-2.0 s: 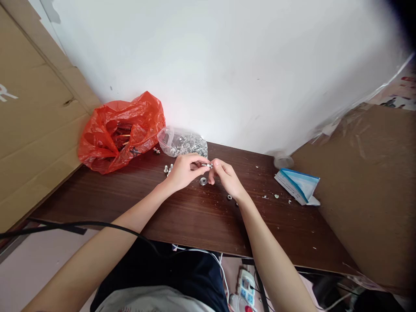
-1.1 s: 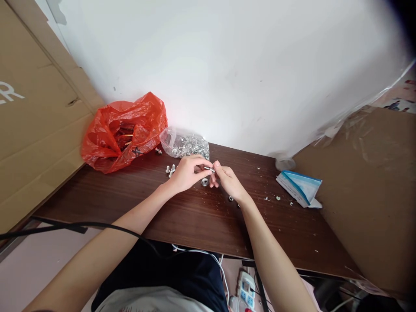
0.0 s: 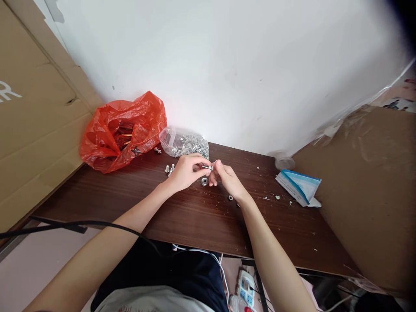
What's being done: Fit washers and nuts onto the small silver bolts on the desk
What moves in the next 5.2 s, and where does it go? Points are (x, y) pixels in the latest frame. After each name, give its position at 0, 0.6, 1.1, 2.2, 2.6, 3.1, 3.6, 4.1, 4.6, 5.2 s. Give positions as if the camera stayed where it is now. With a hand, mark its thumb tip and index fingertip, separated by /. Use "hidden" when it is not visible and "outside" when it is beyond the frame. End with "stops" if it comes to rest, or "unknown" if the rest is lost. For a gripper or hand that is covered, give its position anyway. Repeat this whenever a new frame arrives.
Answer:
left hand: (211, 170)/(213, 167) (212, 170)/(214, 168) (212, 170)/(214, 168) (211, 170)/(214, 167) (211, 169)/(214, 167) (211, 169)/(213, 168) (209, 166)/(212, 164) (206, 163)/(209, 159) (206, 162)/(212, 161) (188, 149)/(197, 152)
right hand: (216, 160)/(211, 179) (214, 162)/(211, 179) (214, 163)/(211, 180) (213, 163)/(211, 178) (213, 162)/(214, 180) (214, 161)/(213, 178) (220, 157)/(210, 170) (207, 165)/(204, 169) (208, 164)/(210, 161) (210, 164)/(209, 164)

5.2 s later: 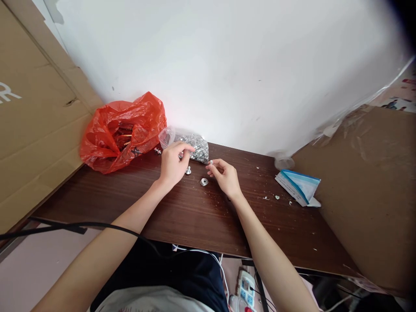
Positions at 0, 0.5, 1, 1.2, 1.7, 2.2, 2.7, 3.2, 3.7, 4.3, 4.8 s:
small silver bolt: (211, 163) (208, 169) stops
small silver bolt with washer: (188, 171) (189, 171) (190, 171) (202, 165) (206, 163) (207, 165) (207, 164) (212, 158) (212, 161) (208, 164) (196, 172)
left hand: (187, 150)/(196, 152) (188, 164)/(195, 165) (187, 168)/(192, 170) (201, 165)/(203, 166) (206, 164)/(209, 163) (208, 167)/(209, 164) (206, 165)/(210, 164) (198, 151)/(200, 151) (199, 155)/(202, 150) (207, 164)/(209, 164) (195, 169)/(198, 172)
right hand: (209, 165)/(208, 164) (209, 171)/(206, 170) (217, 163)/(213, 162) (218, 159)/(213, 157) (209, 164)/(206, 171) (213, 161)/(209, 174) (212, 161)/(206, 172) (211, 163)/(214, 158) (208, 167)/(215, 163) (213, 160)/(208, 164) (208, 171)/(207, 169)

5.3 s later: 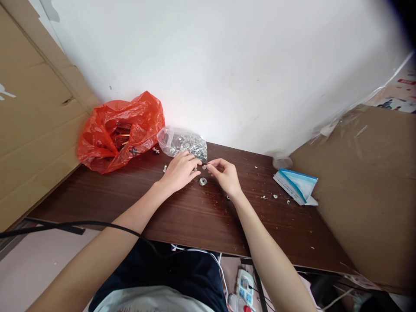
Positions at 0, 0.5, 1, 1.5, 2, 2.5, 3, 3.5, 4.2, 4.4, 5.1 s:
left hand: (199, 172)/(201, 166) (205, 167)/(206, 167) (204, 165)/(206, 163) (203, 164)/(209, 161) (203, 164)/(207, 160) (200, 161)/(207, 155) (202, 163)/(206, 161) stops

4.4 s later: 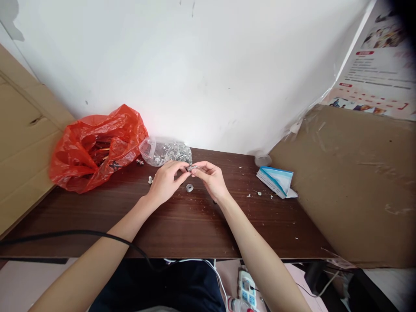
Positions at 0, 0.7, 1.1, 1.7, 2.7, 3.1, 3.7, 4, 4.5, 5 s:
left hand: (188, 173)/(190, 168) (188, 172)/(192, 168) (189, 172)/(191, 170) (188, 172)/(193, 169) (188, 171)/(192, 168) (188, 171)/(192, 168) (188, 171)/(192, 169) (189, 176)/(191, 172) (193, 179)/(194, 178) (190, 175)/(194, 174)

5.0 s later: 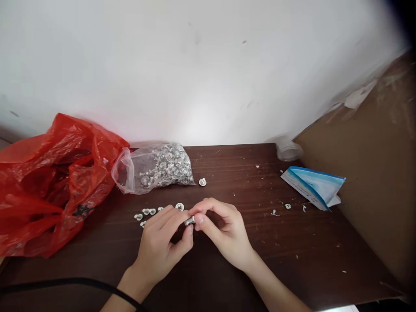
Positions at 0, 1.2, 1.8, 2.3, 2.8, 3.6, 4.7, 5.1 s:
small silver bolt: (190, 221) (193, 224) (186, 215) (189, 219) (187, 211) (191, 220) (183, 214) (183, 215)
left hand: (189, 223)/(195, 223) (189, 221)/(189, 230) (183, 217)/(185, 225) (187, 218)/(184, 226) (182, 213)/(182, 219) (187, 218)/(185, 225) (184, 213)/(186, 216) (184, 213)/(187, 213)
right hand: (194, 217)/(190, 218) (193, 222)/(197, 220) (197, 211)/(195, 222) (191, 217)/(194, 219) (189, 223)/(191, 216) (190, 214)/(195, 222) (186, 215)/(185, 210) (186, 217)/(186, 212)

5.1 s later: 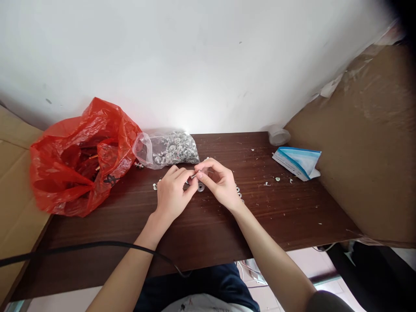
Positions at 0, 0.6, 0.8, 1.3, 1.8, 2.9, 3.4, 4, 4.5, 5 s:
right hand: (198, 173)/(197, 172) (200, 171)/(198, 172) (200, 171)/(200, 178) (198, 175)/(194, 174) (199, 170)/(199, 179) (199, 170)/(198, 173) (198, 174)/(196, 170) (201, 170)/(202, 166) (202, 170)/(203, 166) (200, 169)/(199, 177)

